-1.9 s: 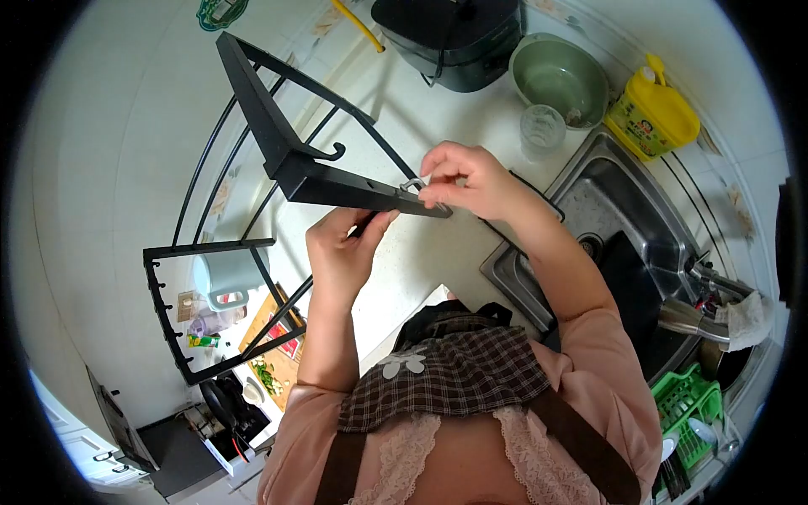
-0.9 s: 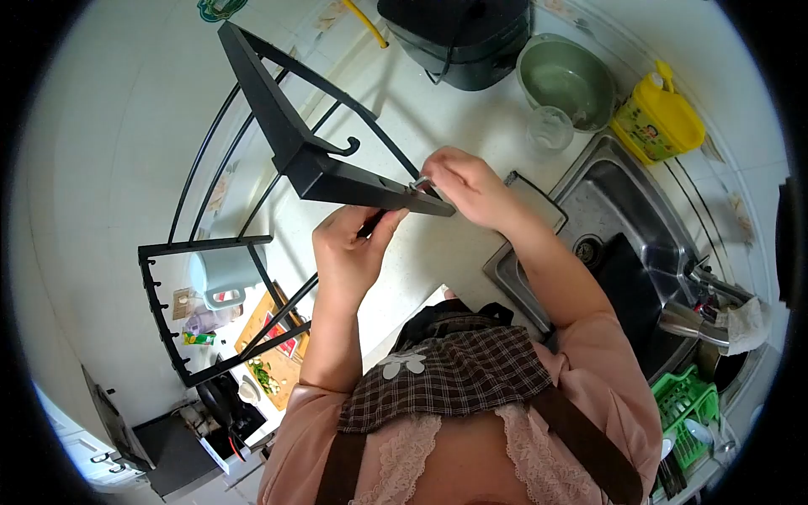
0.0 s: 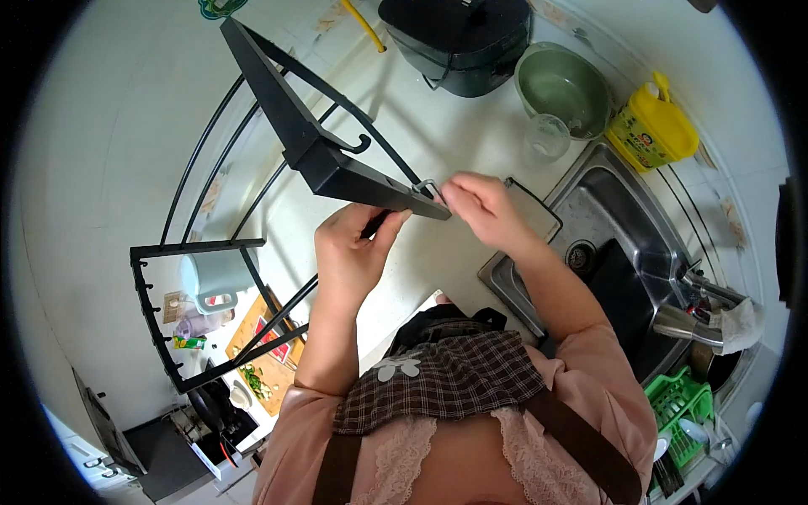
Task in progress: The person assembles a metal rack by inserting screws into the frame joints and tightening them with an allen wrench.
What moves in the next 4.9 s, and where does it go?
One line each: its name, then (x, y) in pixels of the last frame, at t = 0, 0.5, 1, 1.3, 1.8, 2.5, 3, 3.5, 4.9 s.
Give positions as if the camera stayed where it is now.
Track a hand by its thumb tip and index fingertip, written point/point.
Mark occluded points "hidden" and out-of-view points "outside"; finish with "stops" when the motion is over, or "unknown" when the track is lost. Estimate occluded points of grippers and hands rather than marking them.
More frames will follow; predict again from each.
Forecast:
silver allen wrench: (433, 188) (415, 172) (427, 189) (417, 176) (422, 192) (446, 203) (432, 176) (435, 181) hidden
right hand: (439, 201)/(441, 202) (396, 153)/(409, 157) (435, 197)/(428, 179) (406, 154)/(402, 154) (422, 186)/(421, 172) (436, 205)/(424, 181) (412, 157)/(405, 158) (438, 186)/(435, 165) (439, 167)/(430, 174)

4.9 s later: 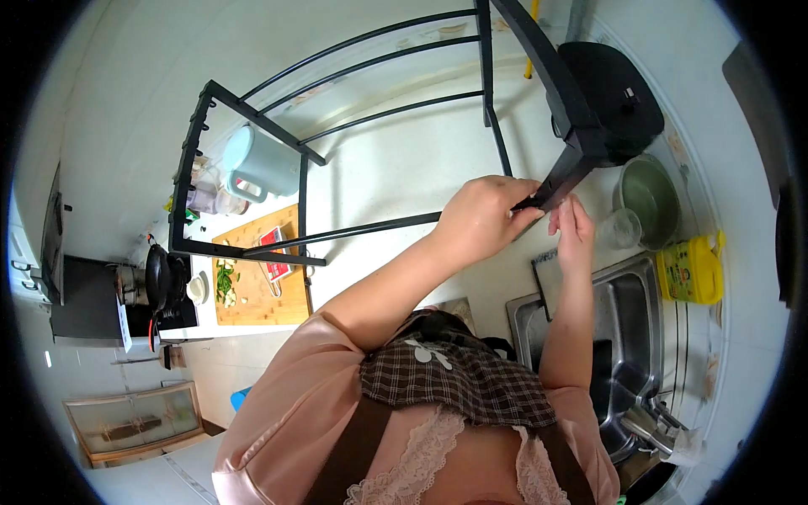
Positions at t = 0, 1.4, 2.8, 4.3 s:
silver allen wrench: hidden (570, 213) (566, 193) (572, 223)
left hand: (535, 217)/(531, 192) (525, 207)/(527, 199) (527, 211)/(505, 206) (527, 212)/(503, 204)
right hand: (563, 199)/(550, 200) (566, 238)/(572, 212) (554, 198)/(556, 174) (555, 244)/(567, 203)

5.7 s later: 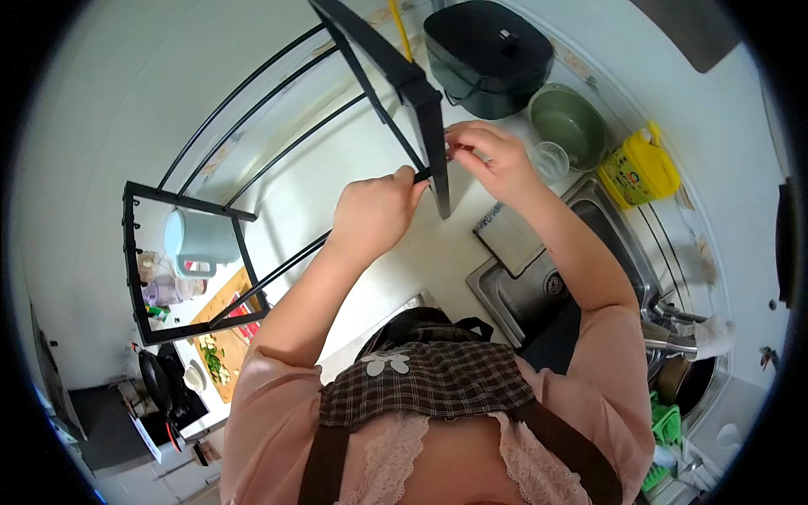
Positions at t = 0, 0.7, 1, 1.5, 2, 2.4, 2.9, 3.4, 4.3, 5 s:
silver allen wrench: (454, 150) (447, 154) (450, 157) (460, 155) (470, 153) (477, 151) (464, 141) (235, 354) (214, 331) (216, 326)
left hand: (424, 187)/(401, 192) (420, 188)/(399, 187) (420, 191)/(399, 187) (428, 190)/(400, 192) (434, 176)/(419, 176) (424, 199)/(397, 151) (182, 356)/(160, 347) (245, 361)/(232, 348) (215, 335)/(211, 332) (219, 331)/(214, 326)
right hand: (454, 150)/(451, 136) (461, 153)/(446, 141) (457, 155)/(444, 138) (458, 168)/(449, 151) (472, 142)/(454, 133) (484, 135)/(479, 131) (480, 121)/(466, 128) (237, 346)/(236, 338) (216, 324)/(211, 306) (224, 317)/(214, 300)

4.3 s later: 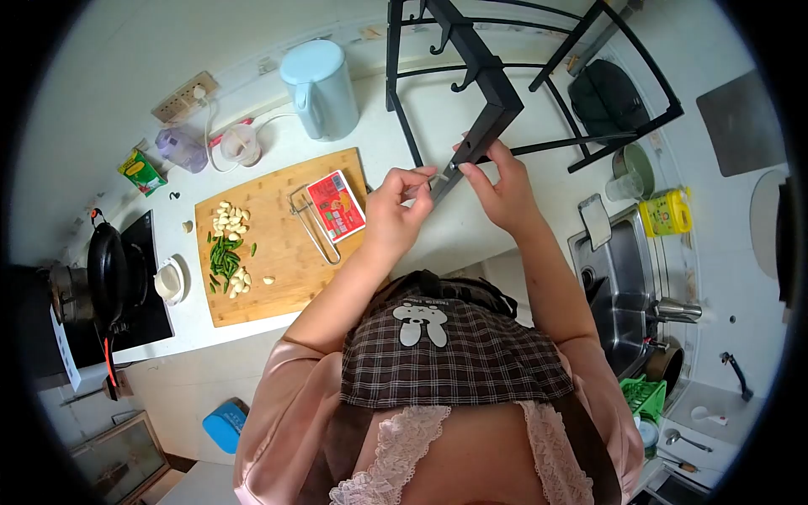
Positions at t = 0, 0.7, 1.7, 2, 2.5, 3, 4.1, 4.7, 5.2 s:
silver allen wrench: (433, 178) (434, 173) (436, 179) (437, 169) (438, 171) (440, 168) (444, 169) (436, 156) (446, 183)
left hand: (428, 184)/(423, 177) (433, 182)/(427, 173) (433, 189)/(433, 179) (435, 179)/(433, 167) (437, 181)/(435, 175) (437, 179)/(437, 170) (436, 174)/(438, 167) (436, 152)/(441, 150) (454, 196)/(452, 186)

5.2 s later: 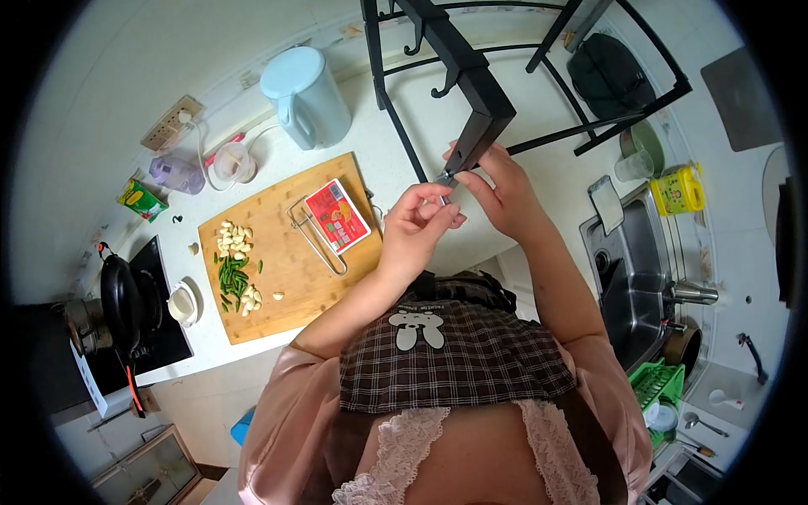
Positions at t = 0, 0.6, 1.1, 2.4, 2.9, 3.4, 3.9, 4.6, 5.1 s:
silver allen wrench: (442, 193) (429, 160) (434, 185) (443, 185) (440, 187) (433, 174) (432, 174) (422, 152) (437, 170)
left hand: (452, 206)/(449, 195) (411, 150)/(424, 150) (433, 204)/(426, 198) (449, 210)/(449, 199) (453, 204)/(441, 166) (430, 184)/(439, 161) (426, 172)/(435, 184) (438, 163)/(431, 166) (439, 184)/(440, 175)

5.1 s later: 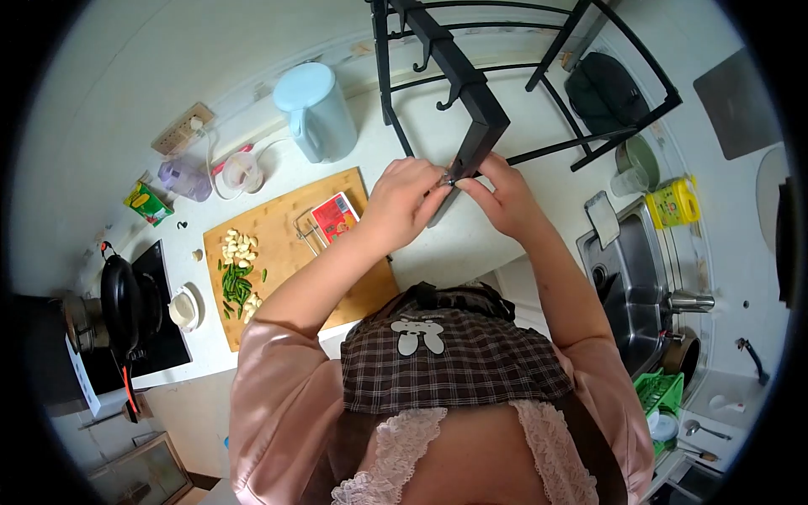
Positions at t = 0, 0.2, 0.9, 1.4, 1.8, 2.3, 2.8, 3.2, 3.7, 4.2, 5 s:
silver allen wrench: (442, 182) (438, 180) (441, 183) (448, 197) (444, 200) (437, 191) (437, 193) (441, 191) (443, 186) (443, 184) (419, 167)
left hand: (444, 195)/(445, 186) (427, 171)/(444, 196) (443, 171)/(442, 184) (457, 202)/(457, 203) (457, 219)/(452, 214) (442, 204)/(435, 198) (432, 183)/(442, 213) (440, 175)/(440, 200) (437, 173)/(437, 184) (439, 170)/(433, 185) (417, 170)/(419, 165)

